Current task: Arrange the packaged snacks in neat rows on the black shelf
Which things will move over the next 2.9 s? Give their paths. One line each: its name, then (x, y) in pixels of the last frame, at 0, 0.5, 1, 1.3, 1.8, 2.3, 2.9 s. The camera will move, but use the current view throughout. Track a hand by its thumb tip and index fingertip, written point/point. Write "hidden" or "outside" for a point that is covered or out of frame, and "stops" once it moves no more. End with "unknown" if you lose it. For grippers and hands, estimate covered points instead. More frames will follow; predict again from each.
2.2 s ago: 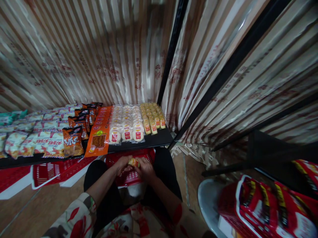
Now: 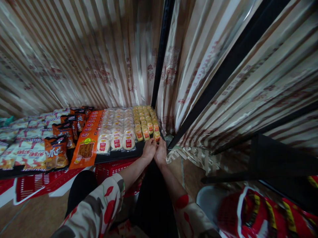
small yellow cake packet with red label: (157, 136) (155, 134) (154, 134) (152, 133) stops
left hand: (155, 142)/(156, 139) (154, 141)/(154, 137) (152, 140)/(153, 137) (151, 140)/(154, 138) (145, 142)/(145, 137) stops
right hand: (157, 144)/(159, 136) (155, 141)/(157, 133) (155, 142)/(157, 133) (155, 142)/(153, 138) stops

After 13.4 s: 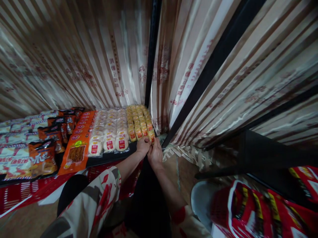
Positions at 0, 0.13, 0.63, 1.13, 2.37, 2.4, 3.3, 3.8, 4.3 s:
small yellow cake packet with red label: (151, 136) (152, 137) (151, 135) (151, 135) (151, 131) (151, 131) (150, 131) (150, 129) (150, 128)
left hand: (150, 143)/(150, 142) (149, 142)/(151, 142) (149, 141)/(151, 140) (149, 140)/(151, 138) (150, 140)/(150, 135) (150, 140)/(150, 135) (148, 142)/(151, 140) (149, 137)/(154, 136) (151, 135)/(155, 136)
right hand: (152, 147)/(153, 138) (152, 146)/(153, 137) (151, 142)/(152, 140) (151, 140)/(153, 136) unknown

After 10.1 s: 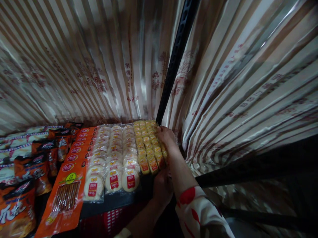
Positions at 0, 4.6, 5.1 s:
right hand: (158, 127)/(159, 130) (127, 220)/(124, 220) (124, 232)/(121, 229)

